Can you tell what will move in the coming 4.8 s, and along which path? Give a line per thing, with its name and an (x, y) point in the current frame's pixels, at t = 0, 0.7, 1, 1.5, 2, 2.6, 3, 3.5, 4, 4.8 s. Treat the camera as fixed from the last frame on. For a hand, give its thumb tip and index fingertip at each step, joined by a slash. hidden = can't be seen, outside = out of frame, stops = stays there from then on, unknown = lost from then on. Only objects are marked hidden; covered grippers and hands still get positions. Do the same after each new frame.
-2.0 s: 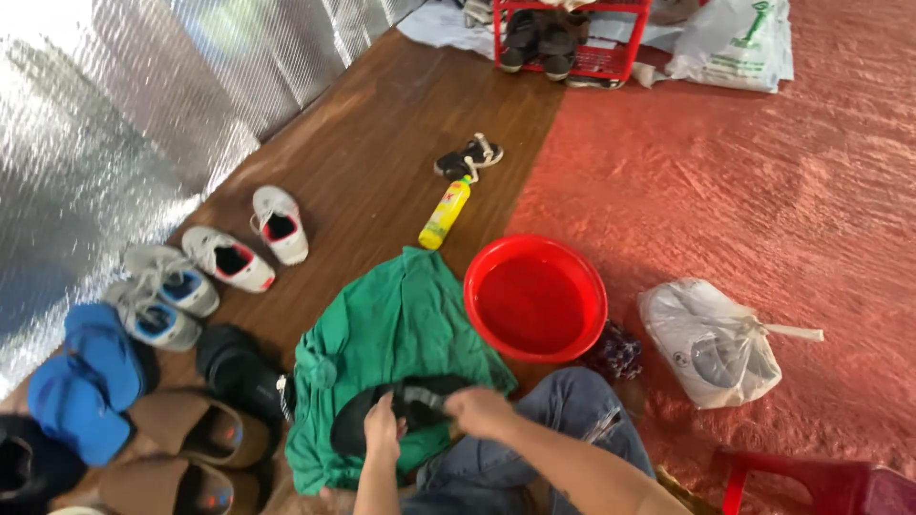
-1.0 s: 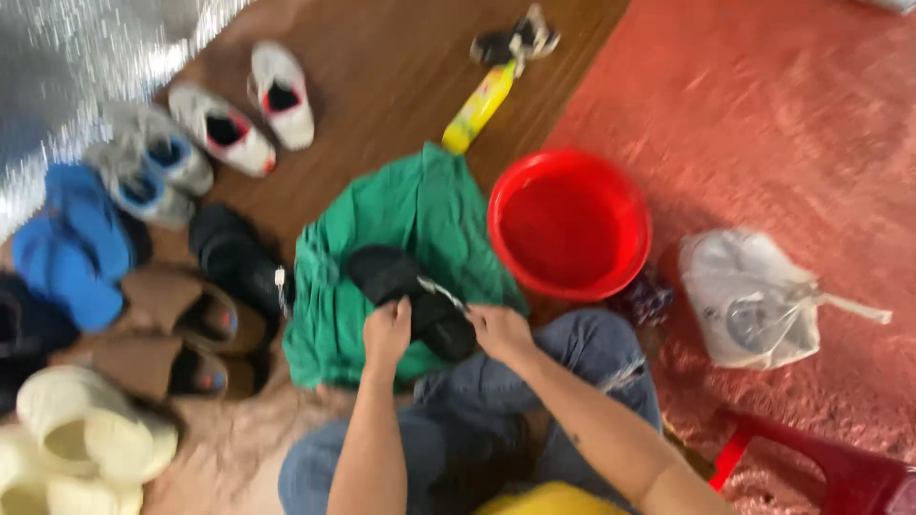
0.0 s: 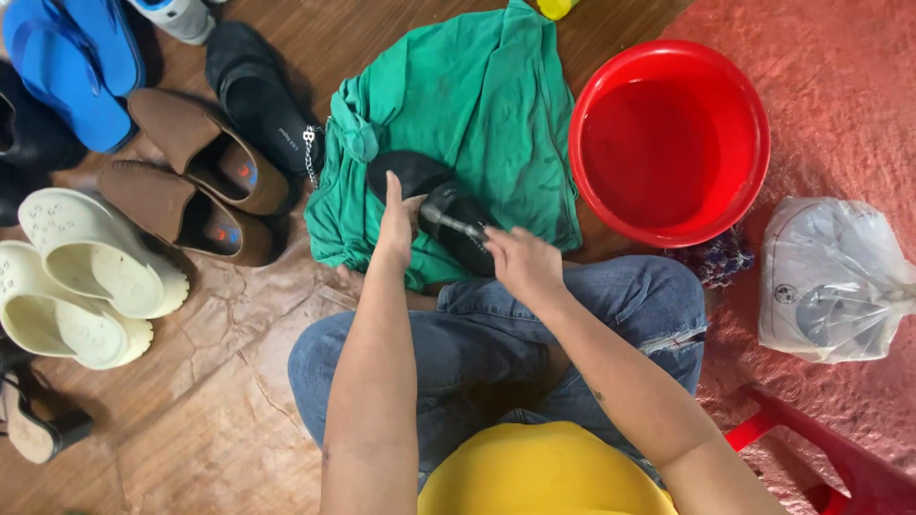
white and gray toothbrush: (467, 229) (488, 215) (474, 246) (478, 244) (481, 248) (473, 238) (477, 234) (483, 245) (489, 254) (484, 240)
left hand: (389, 173)/(434, 194) (385, 168)/(447, 197) (399, 160)/(463, 198) (443, 182)/(455, 197) (459, 205)/(450, 193) (458, 206)/(448, 196) (460, 205)/(449, 194) (456, 202)/(443, 191) (450, 189)/(444, 195) (432, 179)/(446, 202)
right hand: (493, 243)/(489, 231) (507, 244)/(504, 235) (506, 253)/(503, 246) (506, 258)/(502, 246) (506, 252)/(504, 250) (502, 249)/(497, 244) (503, 243)/(496, 234) (503, 250)/(503, 249) (510, 261)/(506, 250) (510, 257)/(507, 248)

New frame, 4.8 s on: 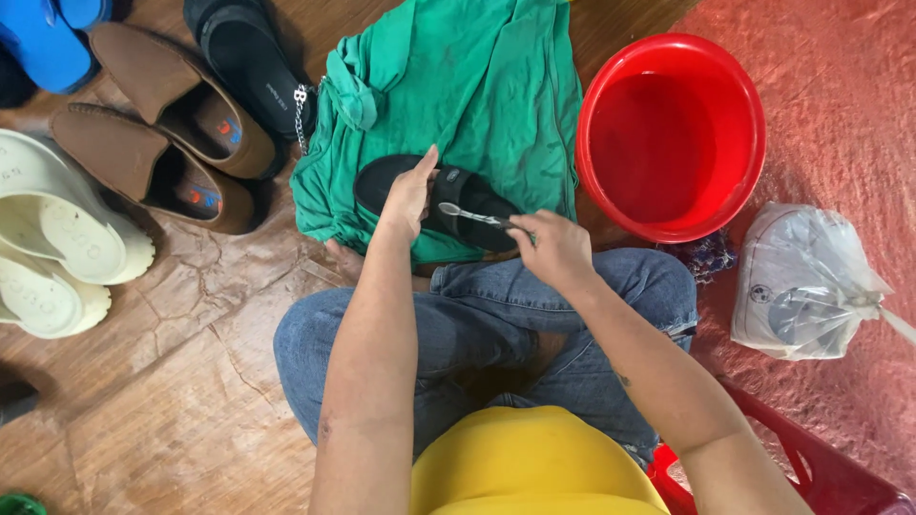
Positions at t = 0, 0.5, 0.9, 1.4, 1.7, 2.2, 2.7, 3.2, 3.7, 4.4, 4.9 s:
white and gray toothbrush: (485, 219) (596, 177) (652, 216) (654, 212) (662, 207) (663, 201) (593, 211) (505, 206) (504, 232) (494, 233) (491, 251)
left hand: (436, 150)/(447, 176) (467, 207)/(449, 180) (465, 189)/(435, 191) (460, 203)/(447, 206) (459, 197)/(438, 208) (462, 190)/(445, 196) (467, 172)/(455, 177) (461, 164)/(462, 176) (462, 170)/(462, 182) (463, 166)/(461, 173) (462, 173)/(459, 179)
right hand: (511, 239)/(508, 229) (602, 216)/(606, 207) (669, 227)/(674, 224) (666, 220)/(673, 222) (671, 218)/(681, 221) (675, 227)/(678, 226) (607, 233)/(609, 213) (527, 227)/(527, 215) (529, 238)/(531, 226) (518, 243)/(519, 230) (516, 251)/(517, 240)

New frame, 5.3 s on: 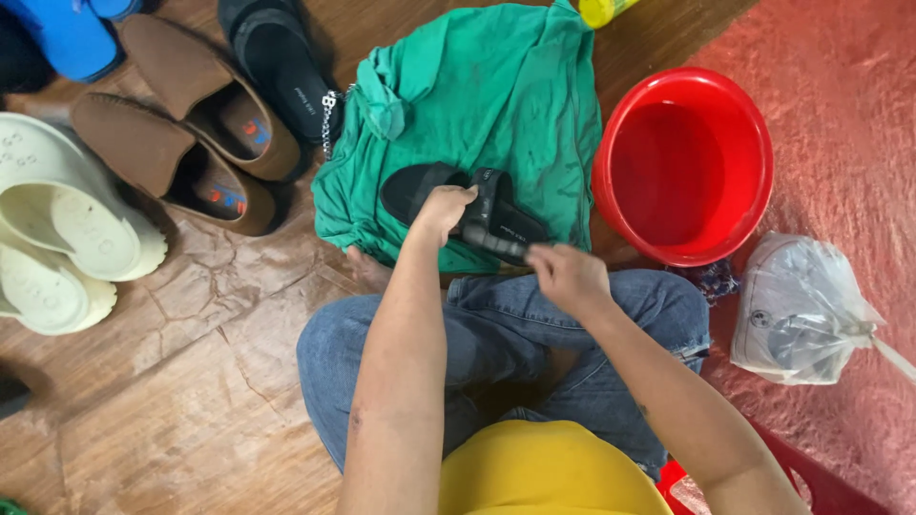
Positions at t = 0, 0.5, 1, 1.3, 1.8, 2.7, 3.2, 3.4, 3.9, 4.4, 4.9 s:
black two-strap slide sandal: (469, 209) (463, 213) (465, 212) (467, 210) (464, 210) (464, 200) (477, 203) (472, 212) (475, 182) (469, 216) (489, 231)
white and gray toothbrush: (508, 248) (512, 218) (507, 266) (509, 257) (510, 244) (523, 230) (532, 204) (542, 195) (535, 211) (494, 242) (492, 253)
left hand: (474, 189)/(472, 197) (472, 196)/(470, 201) (478, 190)/(476, 197) (476, 187)/(475, 195) (474, 186)/(472, 193) (476, 179)/(472, 191) (452, 165)/(433, 169) (470, 176)/(440, 172) (488, 197)/(476, 191) (484, 240)/(464, 215) (498, 253)/(495, 247)
right hand: (527, 262)/(533, 254) (529, 247)/(537, 243) (530, 261)/(532, 254) (534, 257)/(538, 253) (532, 252)/(534, 249) (549, 237)/(555, 230) (548, 225)/(550, 225) (556, 217)/(552, 227) (541, 246)/(535, 251) (511, 281)/(508, 272) (512, 284)/(511, 275)

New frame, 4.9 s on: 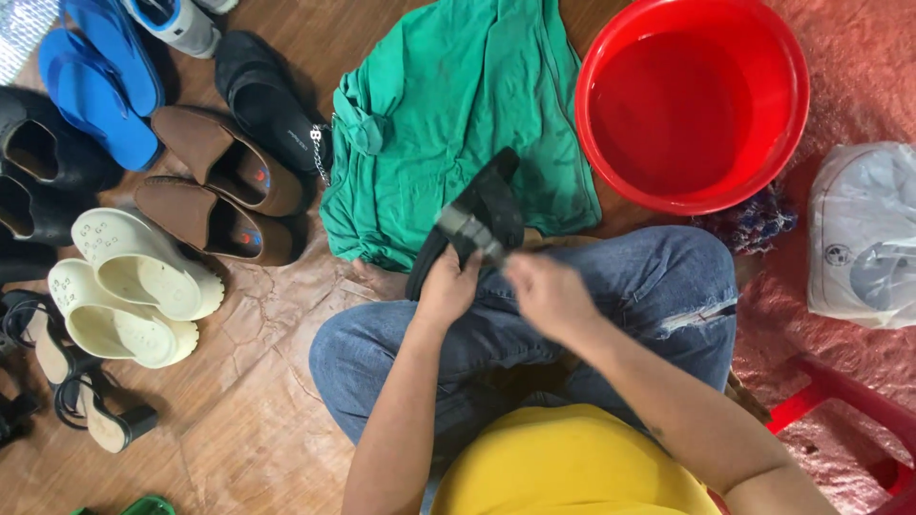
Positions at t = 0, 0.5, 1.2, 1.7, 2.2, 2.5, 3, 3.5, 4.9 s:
black two-strap slide sandal: (468, 223) (461, 215) (449, 221) (446, 220) (453, 222) (452, 222) (451, 219) (452, 219) (447, 208)
left hand: (478, 243)/(480, 237) (405, 220)/(453, 199) (378, 228)/(443, 204) (385, 202)/(440, 211) (381, 207)/(454, 215) (380, 207)/(452, 211) (382, 212)/(448, 212) (367, 214)/(431, 218) (378, 210)/(433, 212)

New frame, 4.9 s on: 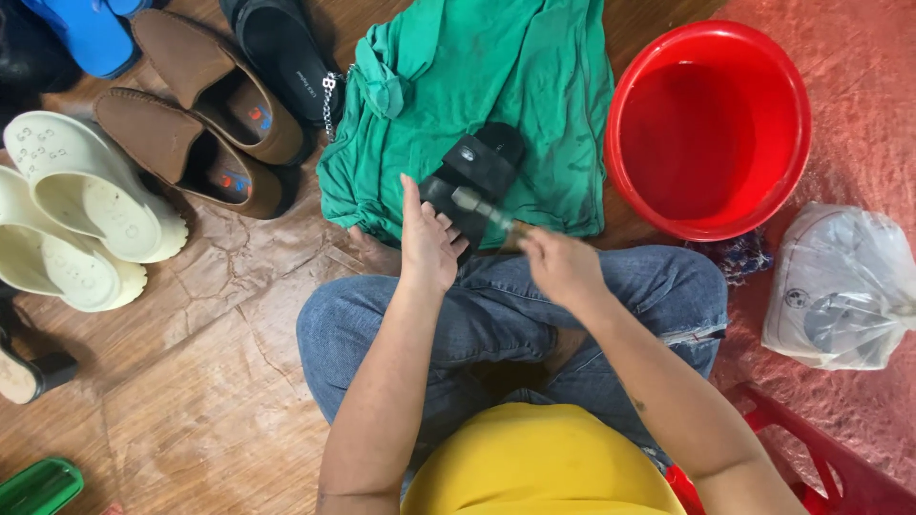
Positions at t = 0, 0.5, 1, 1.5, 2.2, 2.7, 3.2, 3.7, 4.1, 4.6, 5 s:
black two-strap slide sandal: (468, 189) (478, 193) (456, 180) (453, 182) (447, 180) (451, 181) (450, 177) (448, 175) (468, 185) (454, 186) (452, 183)
white and gray toothbrush: (497, 217) (507, 227) (494, 231) (521, 173) (503, 177) (517, 163) (494, 225) (476, 260) (569, 174) (483, 203) (492, 185)
left hand: (401, 176)/(447, 190) (387, 186)/(430, 204) (352, 184)/(408, 215) (348, 185)/(403, 216) (342, 185)/(398, 213) (340, 189)/(408, 203) (340, 187)/(407, 201) (395, 174)/(426, 177) (474, 218)/(481, 200) (478, 211)/(460, 216) (479, 203)/(456, 219)
right hand: (524, 248)/(527, 242) (530, 251)/(534, 246) (519, 249)/(527, 260) (524, 215)/(529, 228) (514, 213)/(516, 220) (516, 205)/(522, 215) (508, 264)/(521, 280) (507, 283)/(514, 293) (562, 236)/(556, 237) (516, 230)/(519, 235) (513, 224)/(516, 230)

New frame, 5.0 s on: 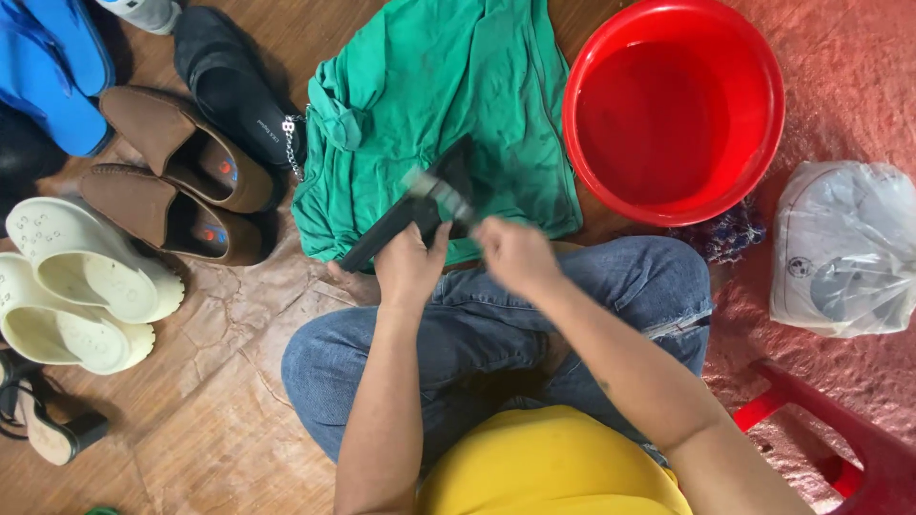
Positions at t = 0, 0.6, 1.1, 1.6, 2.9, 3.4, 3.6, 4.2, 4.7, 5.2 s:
black two-strap slide sandal: (414, 207) (422, 217) (429, 223) (433, 226) (435, 225) (448, 222) (458, 215) (449, 211) (449, 204) (425, 212)
white and gray toothbrush: (455, 203) (452, 241) (509, 216) (490, 248) (433, 210) (463, 198) (478, 233) (503, 198) (461, 244) (655, 146)
left hand: (443, 223)/(425, 242) (453, 226)/(449, 244) (463, 230)/(463, 241) (466, 230)/(467, 238) (490, 254)/(483, 252) (446, 239)/(434, 209) (443, 235)/(435, 218) (435, 228)/(419, 219) (433, 230)/(416, 217) (398, 232)/(376, 215)
right hand: (481, 238)/(487, 243) (486, 264)/(496, 270) (518, 262)/(524, 259) (514, 278)/(513, 275) (459, 236)/(454, 208) (481, 236)/(486, 208) (499, 269)/(503, 251) (510, 251)/(509, 233) (496, 259)/(494, 241) (664, 172)/(665, 161)

